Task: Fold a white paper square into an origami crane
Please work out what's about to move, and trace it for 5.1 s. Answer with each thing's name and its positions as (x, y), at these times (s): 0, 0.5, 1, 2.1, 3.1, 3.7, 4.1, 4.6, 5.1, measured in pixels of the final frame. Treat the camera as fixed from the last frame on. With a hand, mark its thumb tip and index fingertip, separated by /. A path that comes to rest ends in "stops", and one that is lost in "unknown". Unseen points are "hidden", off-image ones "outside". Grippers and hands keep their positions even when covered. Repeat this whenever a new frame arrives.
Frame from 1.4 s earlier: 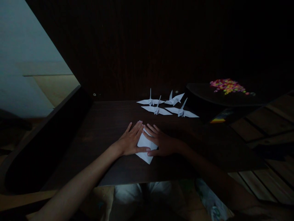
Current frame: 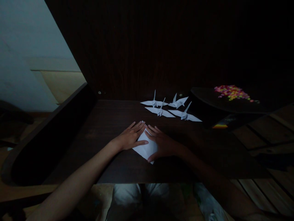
folded white origami paper: (147, 144) (147, 143) (145, 139) (141, 132) (141, 126) (140, 129) (142, 134) stops
left hand: (148, 144)/(147, 127) (147, 143)/(146, 124) (144, 133)/(138, 132) (136, 127)/(140, 127) (139, 120)/(145, 123) (134, 125)/(143, 127) (137, 133)/(140, 118) (139, 144)/(144, 128) (143, 146)/(144, 123)
right hand: (149, 162)/(143, 132) (149, 154)/(144, 132) (153, 139)/(146, 137) (151, 136)/(146, 126) (143, 148)/(141, 129) (148, 140)/(143, 130) (152, 138)/(145, 135) (149, 148)/(145, 135) (148, 147)/(145, 135)

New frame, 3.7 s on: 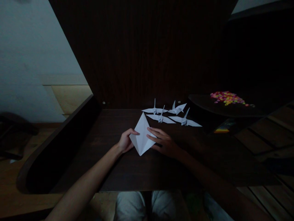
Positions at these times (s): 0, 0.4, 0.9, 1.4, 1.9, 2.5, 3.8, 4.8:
folded white origami paper: (142, 135) (144, 140) stops
left hand: (137, 132)/(145, 133) (140, 139)/(142, 125) (142, 150)/(146, 135) (146, 153)/(146, 129) (140, 147)/(142, 135) (140, 155)/(142, 140) (140, 149)/(140, 145) (144, 150)/(144, 137)
right hand: (151, 146)/(145, 136) (154, 144)/(147, 141) (152, 155)/(148, 142) (151, 153)/(147, 141) (152, 153)/(147, 141) (153, 152)/(148, 141) (152, 149)/(149, 143) (154, 141)/(152, 142)

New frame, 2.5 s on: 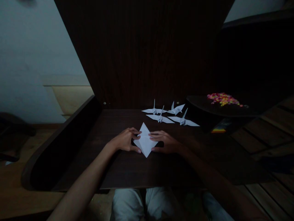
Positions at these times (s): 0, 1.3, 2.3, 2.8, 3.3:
left hand: (140, 154)/(142, 139) (141, 148)/(140, 145) (144, 149)/(145, 136) (141, 138)/(145, 133) (141, 135)/(140, 135)
right hand: (153, 151)/(148, 140) (152, 148)/(149, 142) (154, 140)/(152, 141) (151, 139)/(148, 135) (150, 135)/(149, 134)

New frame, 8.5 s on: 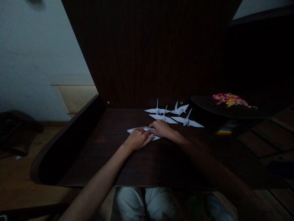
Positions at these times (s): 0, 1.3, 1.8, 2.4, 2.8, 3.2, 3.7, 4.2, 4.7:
left hand: (153, 137)/(149, 135) (151, 138)/(148, 136) (151, 137)/(150, 136) (152, 138)/(149, 138) (152, 136)/(149, 136) (152, 136)/(149, 137) (151, 136)/(153, 133) (150, 137)/(152, 131) (149, 137)/(151, 129)
right hand: (150, 130)/(149, 131) (160, 137)/(159, 137) (159, 138)/(159, 139) (159, 136)/(159, 134) (161, 135)/(160, 136) (162, 135)/(161, 133) (159, 135)/(157, 134) (159, 134)/(157, 135) (160, 137)/(156, 136)

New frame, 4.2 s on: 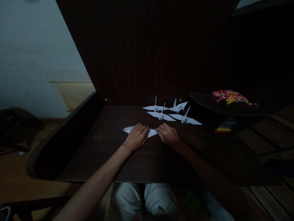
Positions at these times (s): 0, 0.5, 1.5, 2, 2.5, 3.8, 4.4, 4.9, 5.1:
left hand: (147, 135)/(150, 128) (147, 134)/(148, 127) (148, 137)/(149, 127) (148, 136)/(150, 128) (148, 137)/(151, 129) (148, 137)/(150, 128) (138, 138)/(139, 136) (139, 146)/(141, 133) (140, 145)/(141, 132)
right hand: (157, 131)/(155, 133) (158, 135)/(154, 133) (159, 132)/(155, 131) (160, 131)/(158, 132) (158, 130)/(156, 131) (156, 132)/(150, 129) (148, 132)/(142, 130) (144, 138)/(142, 130) (144, 142)/(142, 131)

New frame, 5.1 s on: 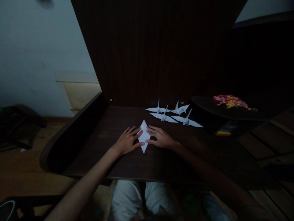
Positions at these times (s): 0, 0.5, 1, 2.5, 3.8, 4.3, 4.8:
left hand: (143, 145)/(144, 132) (143, 149)/(144, 132) (144, 148)/(144, 131) (144, 134)/(145, 122) (145, 131)/(146, 122) (144, 129)/(146, 122) (141, 131)/(145, 127)
right hand: (146, 142)/(145, 132) (146, 144)/(145, 131) (147, 144)/(145, 131) (145, 150)/(144, 133) (143, 147)/(143, 135) (144, 153)/(140, 149) (149, 139)/(147, 137)

